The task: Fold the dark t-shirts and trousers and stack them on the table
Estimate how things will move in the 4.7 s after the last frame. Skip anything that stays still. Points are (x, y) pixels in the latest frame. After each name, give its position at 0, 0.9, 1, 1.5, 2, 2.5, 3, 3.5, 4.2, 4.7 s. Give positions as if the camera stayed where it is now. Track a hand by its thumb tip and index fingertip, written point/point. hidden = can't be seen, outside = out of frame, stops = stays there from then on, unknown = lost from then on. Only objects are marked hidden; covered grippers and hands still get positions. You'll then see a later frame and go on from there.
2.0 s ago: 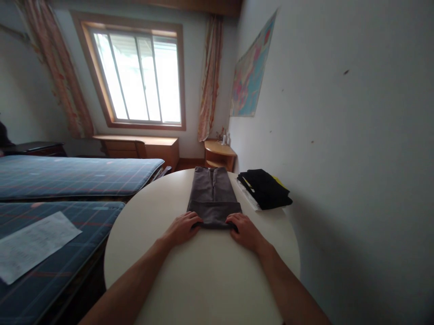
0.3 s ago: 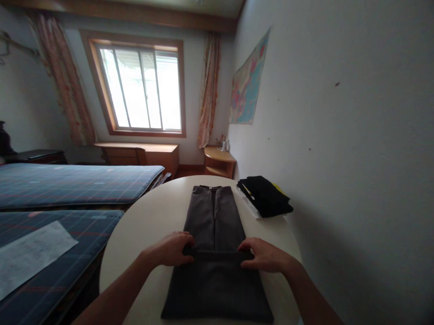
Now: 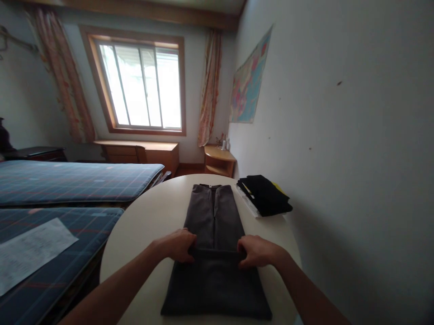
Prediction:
dark grey trousers: (216, 251) (215, 233) (215, 227) (214, 222) (213, 226) (212, 257) (213, 261) (212, 252) (213, 246) (214, 244)
left hand: (190, 262)/(194, 251) (202, 209)/(207, 207) (203, 197)/(208, 194) (206, 218)/(210, 208) (204, 229)/(207, 217) (201, 242)/(203, 231) (191, 239)/(194, 231) (191, 217)/(189, 215) (190, 200)/(191, 197) (201, 204)/(200, 194)
right hand: (243, 269)/(241, 258) (230, 212)/(224, 209) (229, 199)/(223, 196) (215, 228)/(212, 221) (217, 262)/(216, 260) (216, 300)/(215, 291) (231, 240)/(230, 233) (234, 218)/(231, 218) (230, 199)/(226, 195) (222, 200)/(219, 196)

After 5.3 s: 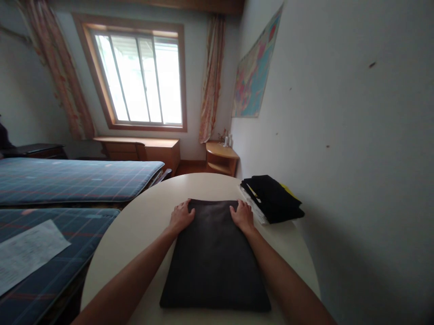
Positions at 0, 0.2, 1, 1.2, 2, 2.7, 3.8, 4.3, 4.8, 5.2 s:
dark grey trousers: (214, 255) (215, 254) (215, 255) (215, 254) (216, 254) (215, 252) (215, 255) (216, 254) (215, 236) (214, 238)
left hand: (193, 209)/(190, 199) (190, 211)/(190, 204) (195, 215)/(196, 202) (201, 223)/(204, 212) (208, 231)/(215, 221) (197, 220)/(200, 213) (193, 213)/(191, 203) (192, 209)/(191, 204) unknown
right hand: (231, 206)/(236, 200) (237, 207)/(236, 201) (228, 215)/(228, 206) (210, 237)/(209, 219) (214, 236)/(213, 222) (183, 309)/(169, 282) (234, 211)/(238, 203) unknown

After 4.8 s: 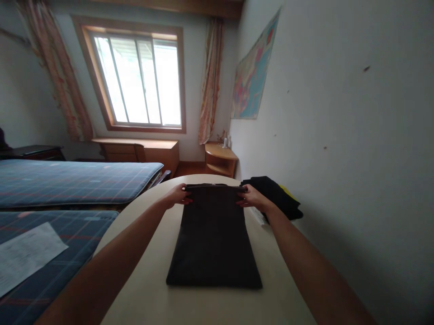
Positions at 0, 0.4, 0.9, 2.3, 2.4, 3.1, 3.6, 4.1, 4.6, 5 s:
dark grey trousers: (214, 237) (214, 239) (214, 245) (215, 243) (214, 243) (214, 241) (214, 244) (215, 249) stops
right hand: (235, 194)/(239, 190) (247, 209)/(249, 203) (249, 224)/(247, 219) (240, 215)/(239, 210) (240, 217)/(238, 211) (240, 230)/(239, 221) (240, 235)/(242, 209) (255, 259)/(242, 250) (252, 255)/(247, 251) (256, 250)/(250, 244)

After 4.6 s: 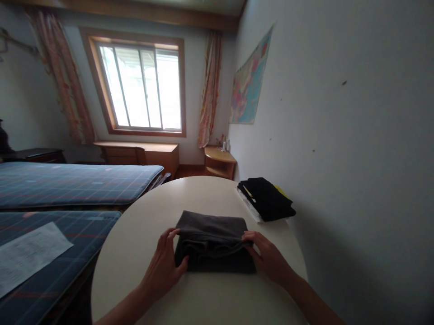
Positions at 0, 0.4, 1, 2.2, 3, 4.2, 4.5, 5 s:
left hand: (183, 254)/(180, 232) (175, 250)/(183, 244) (169, 241)/(172, 237) (180, 238)/(180, 240) (179, 230)/(180, 226) (187, 243)/(189, 243) (187, 238)/(189, 236) (186, 253)/(189, 249)
right hand: (247, 246)/(243, 242) (251, 241)/(246, 236) (227, 253)/(224, 246) (199, 261)/(193, 251) (208, 251)/(195, 246) (238, 238)/(234, 237) (242, 226)/(239, 224) (233, 243)/(231, 243)

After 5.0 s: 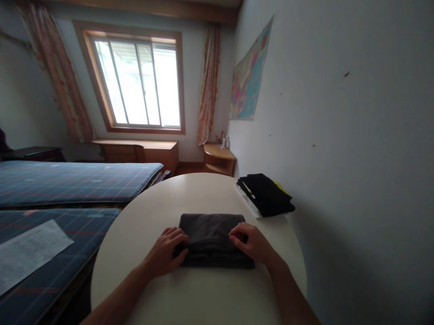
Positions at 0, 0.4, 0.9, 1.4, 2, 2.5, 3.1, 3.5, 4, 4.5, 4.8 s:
dark grey trousers: (213, 240) (213, 241) (213, 240) (212, 238) (213, 240) (215, 241) (211, 245) (217, 261) (218, 260) (217, 262) (216, 263)
left hand: (185, 249)/(188, 245) (188, 260)/(193, 249) (173, 258)/(192, 243) (178, 227)/(189, 220) (203, 221)/(206, 210) (210, 229)/(206, 213) (191, 219)/(190, 212) (197, 217)/(197, 211) (193, 216)/(200, 212) (199, 220)/(202, 214) (204, 225)/(207, 219)
right hand: (232, 238)/(230, 238) (226, 268)/(222, 247) (242, 257)/(224, 236) (246, 230)/(232, 222) (224, 219)/(221, 212) (222, 225)/(226, 214) (209, 230)/(212, 217) (224, 225)/(223, 226) (223, 235)/(226, 231) (223, 236)/(222, 230) (224, 235)/(215, 222)

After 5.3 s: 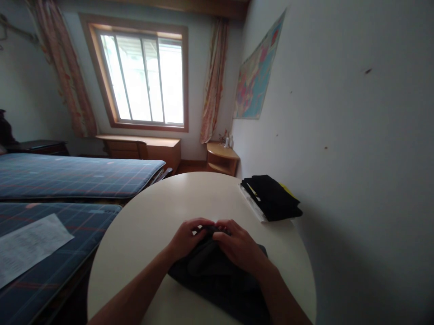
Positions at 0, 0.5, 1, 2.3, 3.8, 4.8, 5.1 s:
dark grey trousers: (217, 272) (218, 271) (217, 270) (203, 248) (203, 247) (213, 239) (213, 238)
left hand: (208, 231)/(214, 225) (204, 228)/(209, 224) (201, 227)/(208, 222) (180, 220)/(184, 214) (182, 220)/(185, 213) (184, 209)/(189, 208) (199, 247)/(207, 237)
right hand: (222, 240)/(211, 239) (216, 242)/(214, 223) (216, 240)/(212, 224) (239, 230)/(233, 223) (235, 231)/(230, 218) (250, 217)/(242, 211) (233, 251)/(227, 238)

